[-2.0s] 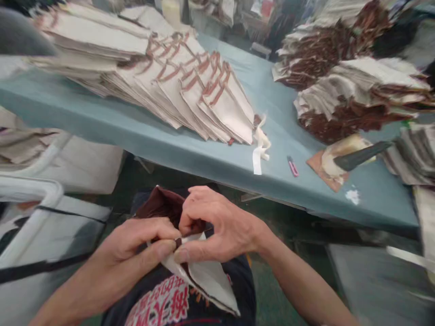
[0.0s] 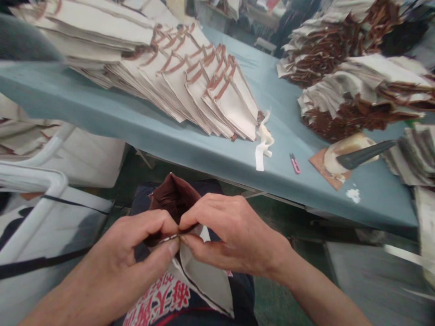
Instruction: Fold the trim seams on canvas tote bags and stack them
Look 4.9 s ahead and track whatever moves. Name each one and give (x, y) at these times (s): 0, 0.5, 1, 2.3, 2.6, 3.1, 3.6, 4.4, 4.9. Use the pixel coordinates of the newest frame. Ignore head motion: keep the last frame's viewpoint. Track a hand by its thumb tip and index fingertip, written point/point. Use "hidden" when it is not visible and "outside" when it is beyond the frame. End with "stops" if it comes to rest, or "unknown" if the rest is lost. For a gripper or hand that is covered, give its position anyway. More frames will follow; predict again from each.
cream canvas bag with brown trim: (190, 249) (192, 249) (190, 253) (179, 246) (180, 250) (181, 251) (181, 246) (188, 249) (186, 252)
left hand: (168, 231)/(161, 258) (176, 232)/(168, 253) (176, 237)/(167, 259) (146, 261)/(172, 257) (141, 261)/(179, 253) (158, 252)/(178, 250) unknown
right hand: (186, 231)/(183, 240) (195, 216)/(199, 235) (208, 198)/(198, 209) (184, 252)/(182, 253) (177, 258)/(179, 252) (183, 254)/(188, 255) (192, 247)/(186, 259) (184, 235)/(201, 248) (191, 250)/(193, 264)

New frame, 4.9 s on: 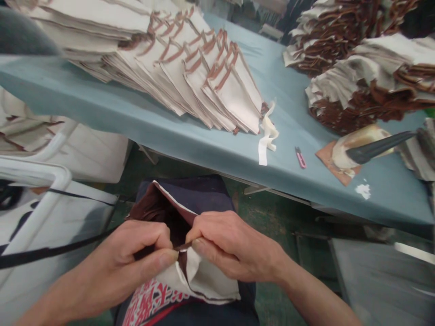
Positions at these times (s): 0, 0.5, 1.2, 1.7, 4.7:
cream canvas bag with brown trim: (184, 246) (187, 238) (179, 202) (189, 215) hidden
long white fabric strip: (266, 139) (266, 139) (266, 139) (266, 139) (279, 128)
left hand: (173, 241)/(149, 270) (176, 225)/(146, 256) (176, 203)/(170, 229) (185, 201)/(184, 228) unknown
right hand: (188, 244)/(190, 258) (172, 222)/(178, 230) (185, 213)/(190, 210) (205, 222)/(199, 219) (277, 145)/(271, 153)

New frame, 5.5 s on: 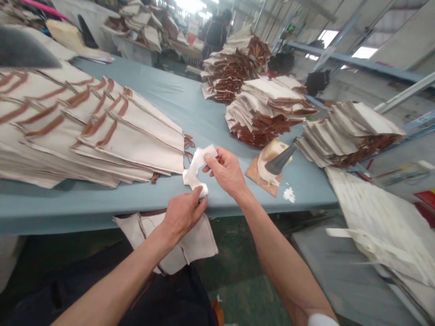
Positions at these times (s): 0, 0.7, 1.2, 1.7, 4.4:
cream canvas bag with brown trim: (175, 243) (158, 229) (158, 231) hidden outside
long white fabric strip: (197, 165) (209, 147) (203, 87) (161, 210) outside
right hand: (201, 153)/(204, 160) (217, 104)/(215, 102) (205, 71)/(203, 75) (148, 187)/(158, 198) (106, 303)/(123, 311)

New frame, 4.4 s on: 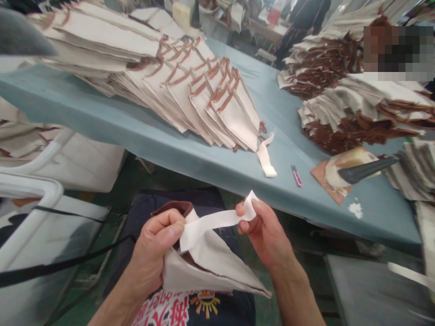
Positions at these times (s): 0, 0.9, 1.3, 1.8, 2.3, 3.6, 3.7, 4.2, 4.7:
cream canvas bag with brown trim: (203, 255) (201, 260) (193, 252) (168, 252) (176, 246) (185, 235) (186, 235) (188, 235) (190, 223)
long white fabric strip: (216, 220) (202, 239) (200, 235) (188, 252) (205, 237) (204, 227) stops
left hand: (191, 223)/(176, 240) (201, 228)/(186, 252) (187, 212)/(191, 239) (168, 248)/(165, 237) (169, 238)/(163, 258) (188, 218)/(195, 232) (188, 220)/(195, 232) (188, 219)/(197, 231) (191, 223)/(190, 221)
right hand: (247, 196)/(239, 210) (199, 233)/(206, 245) (195, 228)/(201, 239) (187, 242)/(189, 258) (196, 235)/(200, 247) (200, 222)/(197, 232) (200, 222)/(198, 231) (200, 216)/(199, 231) (202, 215)/(199, 219)

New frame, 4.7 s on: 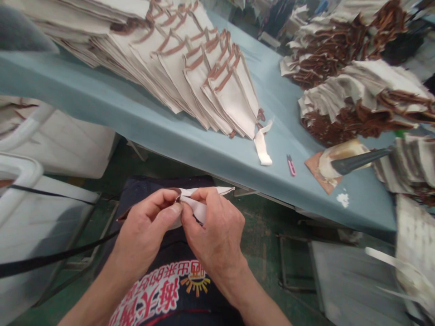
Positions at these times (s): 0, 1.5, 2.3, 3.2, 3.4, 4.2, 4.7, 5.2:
cream canvas bag with brown trim: (181, 205) (181, 208) (182, 249) (174, 253) (174, 251) (179, 276) (178, 270) (176, 256)
long white fabric strip: (196, 209) (174, 221) (168, 261) (161, 280) (167, 289) (175, 321) (175, 289) (181, 280)
left hand: (182, 204)/(181, 204) (165, 202)/(156, 219) (175, 224)/(159, 247) (158, 238)/(127, 268) (157, 254)/(146, 285) (171, 257)/(151, 286) (168, 242)/(152, 269) (176, 233)/(160, 256)
right hand: (193, 197)/(190, 202) (164, 215)/(167, 211) (152, 255)/(180, 226) (158, 257)/(173, 252) (163, 262)/(174, 260) (139, 295)/(196, 266) (167, 244)/(191, 254) (168, 249)/(195, 248)

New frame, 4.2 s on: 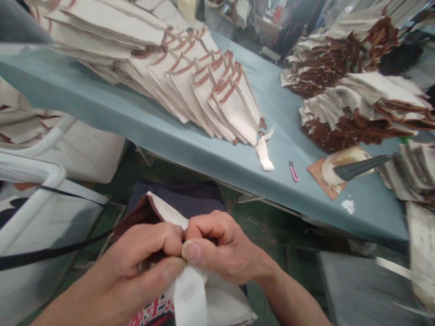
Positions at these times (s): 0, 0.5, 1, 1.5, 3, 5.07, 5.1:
cream canvas bag with brown trim: (190, 263) (189, 259) (187, 248) (191, 243) (210, 228) (197, 222) (195, 223)
long white fabric strip: (190, 294) (188, 272) (192, 268) (222, 275) (231, 238) (214, 241) (214, 241)
left hand: (183, 247)/(165, 273) (180, 235)/(166, 258) (186, 228)/(172, 248) (192, 246)/(173, 241) (190, 215)/(187, 232) unknown
right hand: (163, 267)/(205, 256) (182, 233)/(200, 246) (181, 239)/(203, 242) (214, 236)/(231, 245) (227, 193)/(223, 199) (197, 208)/(200, 210) (196, 208)/(200, 210)

